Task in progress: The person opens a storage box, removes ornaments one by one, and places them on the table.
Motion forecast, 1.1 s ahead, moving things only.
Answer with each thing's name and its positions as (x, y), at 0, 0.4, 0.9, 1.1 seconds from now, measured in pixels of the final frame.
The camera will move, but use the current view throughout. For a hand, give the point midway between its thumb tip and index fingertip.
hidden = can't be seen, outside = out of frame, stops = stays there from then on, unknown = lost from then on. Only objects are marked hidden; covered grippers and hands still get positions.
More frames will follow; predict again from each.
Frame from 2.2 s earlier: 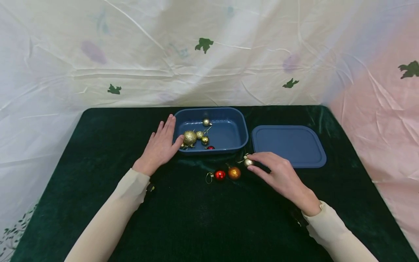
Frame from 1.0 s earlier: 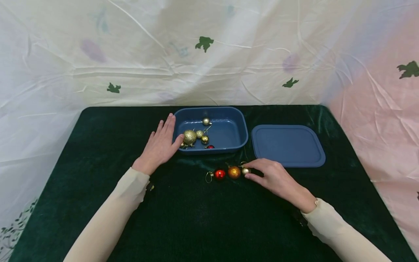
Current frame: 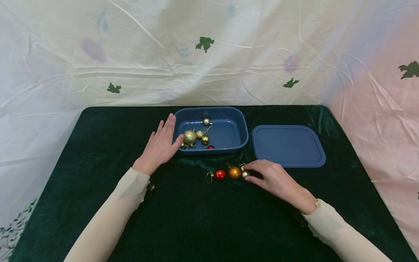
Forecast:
right hand: (245, 174) (245, 167) (234, 151) (227, 145)

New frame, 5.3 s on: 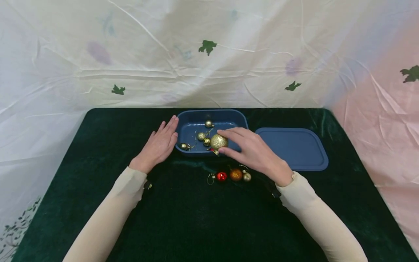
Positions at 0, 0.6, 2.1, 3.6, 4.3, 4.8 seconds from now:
large glittery gold ornament: (219, 143) (232, 148) (256, 167) (258, 170) stops
right hand: (219, 143) (232, 149) (258, 166) (259, 150) (243, 131) (242, 132)

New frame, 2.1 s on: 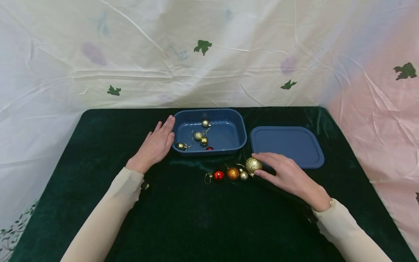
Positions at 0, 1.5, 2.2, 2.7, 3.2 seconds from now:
right hand: (255, 165) (255, 148) (240, 130) (239, 132) unknown

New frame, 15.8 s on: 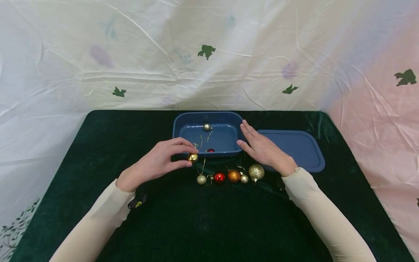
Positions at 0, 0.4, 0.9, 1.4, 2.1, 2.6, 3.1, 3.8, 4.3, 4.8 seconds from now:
small shiny gold ornament: (193, 157) (192, 164) (192, 172) (190, 176) stops
left hand: (195, 159) (194, 167) (194, 174) (192, 177) (192, 179) (192, 180) (190, 177) (180, 131) (181, 127) unknown

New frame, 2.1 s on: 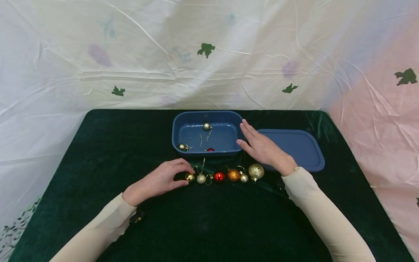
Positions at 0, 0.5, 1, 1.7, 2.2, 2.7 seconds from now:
left hand: (192, 179) (192, 180) (189, 177) (179, 130) (181, 127) unknown

